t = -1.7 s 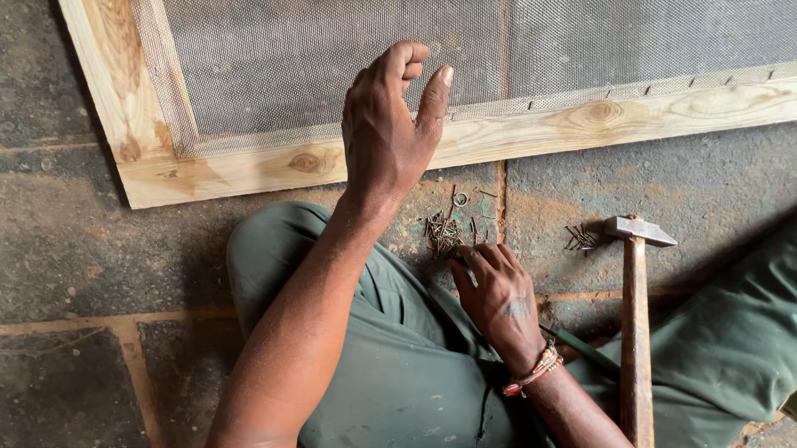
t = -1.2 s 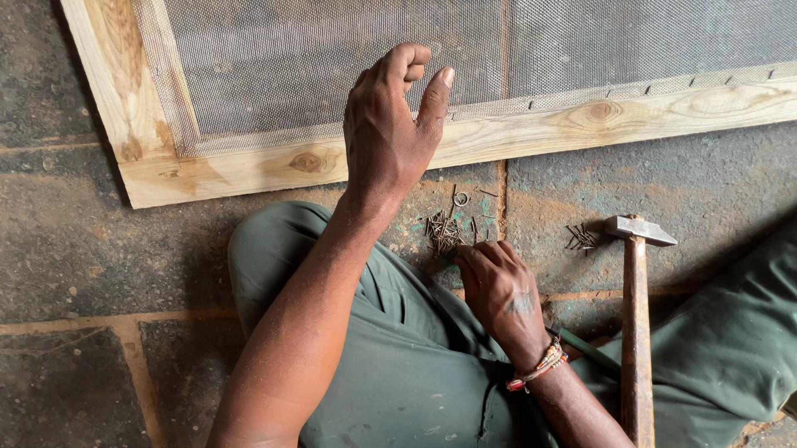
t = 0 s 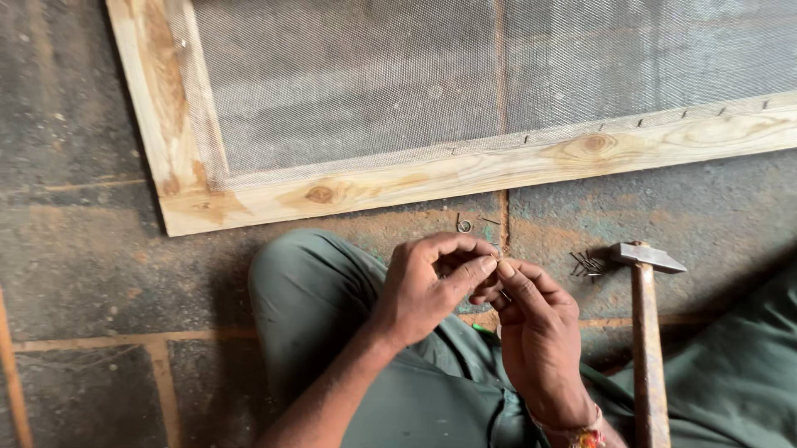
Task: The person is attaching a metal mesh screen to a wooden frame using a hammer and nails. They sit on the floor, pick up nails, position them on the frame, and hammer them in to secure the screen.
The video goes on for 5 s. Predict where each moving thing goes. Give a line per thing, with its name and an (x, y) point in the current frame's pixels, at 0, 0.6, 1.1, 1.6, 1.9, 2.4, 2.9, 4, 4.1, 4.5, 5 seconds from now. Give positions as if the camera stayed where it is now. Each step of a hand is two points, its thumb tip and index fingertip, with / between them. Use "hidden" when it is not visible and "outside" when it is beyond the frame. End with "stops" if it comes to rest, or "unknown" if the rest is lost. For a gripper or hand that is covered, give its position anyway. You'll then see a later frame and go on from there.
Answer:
hammer with wooden handle: (646, 336) (646, 336) (657, 264) (554, 186) (513, 128) (476, 101) (482, 103) (455, 176) (443, 163) (452, 165) (404, 160)
wooden frame with mesh screen: (461, 93) (461, 93) (461, 93) (461, 93) (461, 93) (461, 93) (461, 93) (461, 93) (461, 93) (461, 93) (398, 53)
small metal nail: (499, 255) (387, 148) (385, 146) (383, 144) (386, 147) (385, 140) (386, 136) hidden hidden hidden hidden
left hand: (490, 262)/(492, 255) (377, 147)/(380, 150) (380, 142)/(376, 153) (379, 141)/(376, 149) (382, 147)/(375, 152) (380, 146)/(374, 150) (382, 148)/(377, 134) (367, 157)/(367, 152) (364, 158)/(367, 150) (220, 120)/(180, 98) (156, 110)/(95, 102)
right hand: (514, 270)/(497, 264) (630, 315)/(690, 283) (638, 295)/(665, 260) (546, 218)/(551, 171) (501, 165)/(502, 117) (452, 122)/(436, 91) (473, 128)/(464, 92) (440, 174)/(421, 142) (439, 174)/(419, 143) (448, 172)/(439, 133) (424, 160)/(409, 134)

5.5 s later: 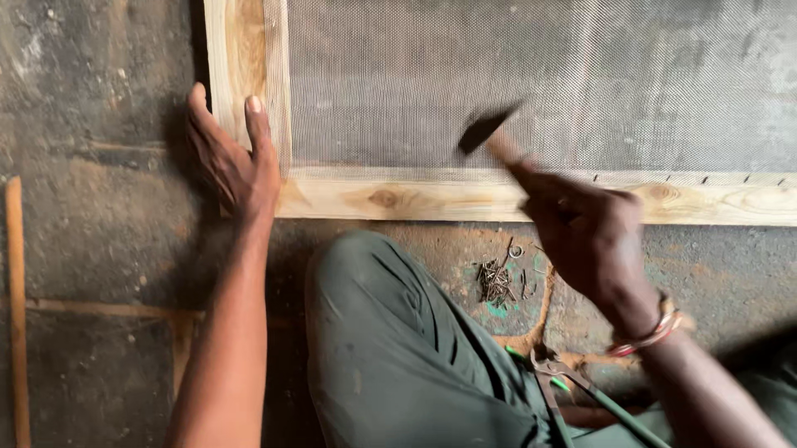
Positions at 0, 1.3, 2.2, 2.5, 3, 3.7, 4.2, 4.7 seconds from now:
hammer with wooden handle: (554, 202) (531, 215) (684, 344) (730, 312) (747, 313) (739, 306) stops
wooden frame with mesh screen: (511, 90) (511, 100) (611, 107) (652, 79) (539, 129) stops
left hand: (254, 101)/(194, 84) (252, 98)/(193, 81) (270, 106)/(251, 133) (323, 111)/(279, 141) (446, 160)/(425, 150) (500, 301)/(505, 294) (493, 300)/(497, 293) (492, 304)/(497, 295)
right hand: (516, 212)/(516, 177) (527, 210)/(513, 185) (694, 321)/(709, 295) (732, 288)/(750, 262) (746, 294)/(764, 282) (730, 296)/(758, 284) (728, 293)/(756, 280) (725, 289)/(757, 279)

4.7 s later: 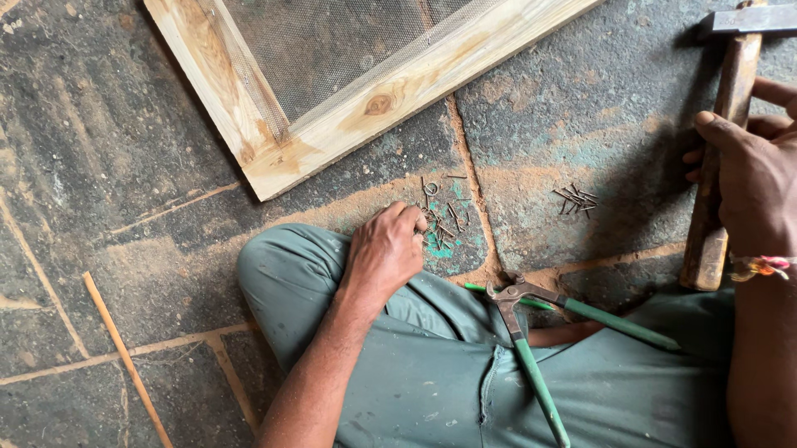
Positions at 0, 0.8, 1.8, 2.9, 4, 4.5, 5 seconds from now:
hammer with wooden handle: (730, 127) (726, 133) (730, 132) (739, 125) (717, 128) (716, 131) (712, 135)
left hand: (417, 237)/(418, 227) (409, 249)/(410, 241) (416, 231)/(412, 226) (359, 53)/(355, 65) (421, 237)/(421, 238) (421, 242)/(417, 238) (411, 229)/(410, 222)
right hand: (698, 114)/(746, 80) (698, 112)/(708, 107) (701, 106)/(714, 98) (703, 88)/(711, 96) (685, 105)/(730, 76) (688, 116)/(735, 86) (686, 118)/(730, 93)

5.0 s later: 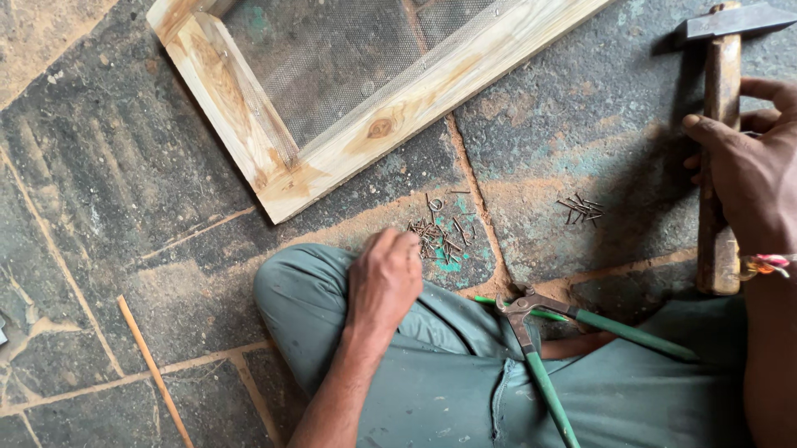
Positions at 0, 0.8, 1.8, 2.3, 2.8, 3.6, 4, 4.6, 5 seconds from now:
hammer with wooden handle: (721, 134) (721, 136) (723, 133) (728, 128) (640, 57) (400, 7) (395, 4) (395, 2) (402, 58)
small metal nail: hidden hidden (431, 213) (368, 79) (374, 78) (364, 73) (362, 76) (371, 79) (368, 82)
left hand: (414, 245)/(413, 238) (422, 250)/(416, 241) (418, 217)/(425, 215) (356, 79)/(354, 71) (356, 75)/(353, 76) (346, 69)/(318, 48) (344, 71)/(316, 58) (349, 80)/(346, 78) (345, 82)/(345, 86)
right hand: (691, 119)/(736, 90) (688, 118)/(736, 88) (685, 108)/(737, 78) (688, 95)/(714, 86) (602, 82)/(640, 46) (401, 26)/outside (395, 19)/outside (394, 23)/outside (391, 63)/(374, 32)

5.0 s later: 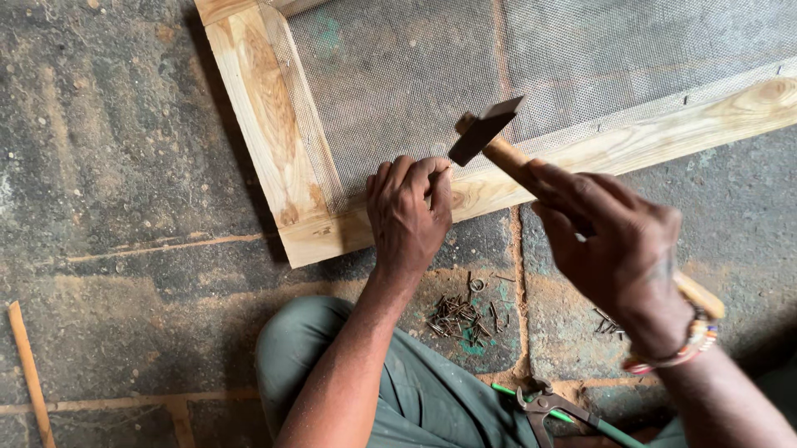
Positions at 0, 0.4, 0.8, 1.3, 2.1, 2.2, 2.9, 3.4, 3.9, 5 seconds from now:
hammer with wooden handle: (560, 202) (540, 223) (550, 231) (526, 239) (511, 243) (522, 228) (509, 233) (572, 311) (690, 377) (685, 371)
wooden frame with mesh screen: (479, 75) (479, 75) (479, 75) (503, 66) (489, 69) (486, 62) (476, 60) (488, 103) (543, 221) (543, 221)
small metal nail: (450, 165) hidden hidden hidden hidden hidden hidden (446, 182) stops
left hand: (444, 172)/(439, 172) (440, 173)/(436, 175) (353, 142)/(326, 122) (270, 123)/(203, 98) (263, 121)/(206, 101) (264, 124)/(207, 103) (266, 125)/(206, 102) (262, 130)/(210, 111) (444, 316)/(446, 322) (460, 316)/(463, 301)
right hand: (539, 197)/(539, 167) (524, 212)/(519, 187) (529, 223)/(540, 194) (511, 258)/(543, 207) (496, 253)/(492, 227) (508, 250)/(518, 211) (504, 252)/(500, 211) (557, 336)/(576, 286) (689, 365)/(704, 324) (681, 361)/(697, 321)

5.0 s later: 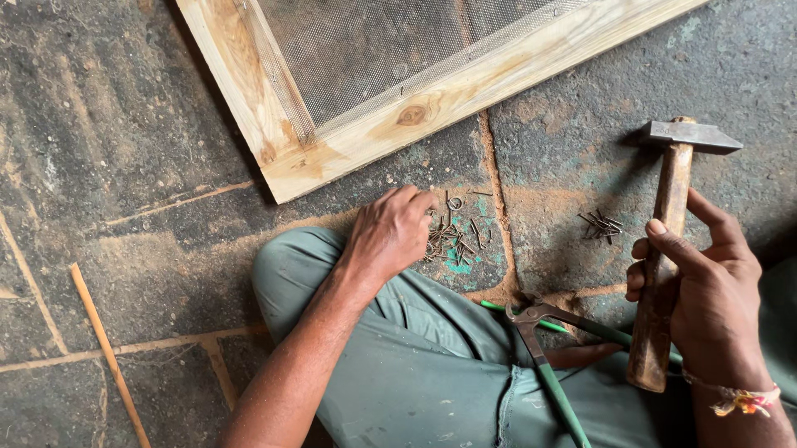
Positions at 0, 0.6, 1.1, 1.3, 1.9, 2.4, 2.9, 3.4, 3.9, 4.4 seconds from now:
hammer with wooden handle: (664, 243) (661, 245) (662, 245) (663, 246) (661, 246) (660, 243) (661, 237) (663, 232) (493, 78) (429, 29)
small metal nail: hidden hidden (439, 218) (444, 209) (424, 195) (413, 171) (354, 93) (347, 93) (348, 90) (344, 86)
left hand: (429, 219)/(430, 205) (424, 217)/(429, 209) (431, 213)/(429, 215) (436, 211)/(433, 212) (417, 193)/(409, 185) (403, 166)/(399, 161) (350, 89)/(349, 80) (344, 94)/(344, 88) (344, 92)/(321, 64) (344, 90)/(314, 62)
right hand: (655, 230)/(678, 191) (652, 230)/(676, 191) (653, 231)/(678, 191) (652, 231)/(679, 191) (650, 230)/(679, 193) (648, 229)/(681, 192) (648, 223)/(684, 190) (653, 222)/(688, 190) (495, 94)/(487, 57) (412, 20)/(393, 8)

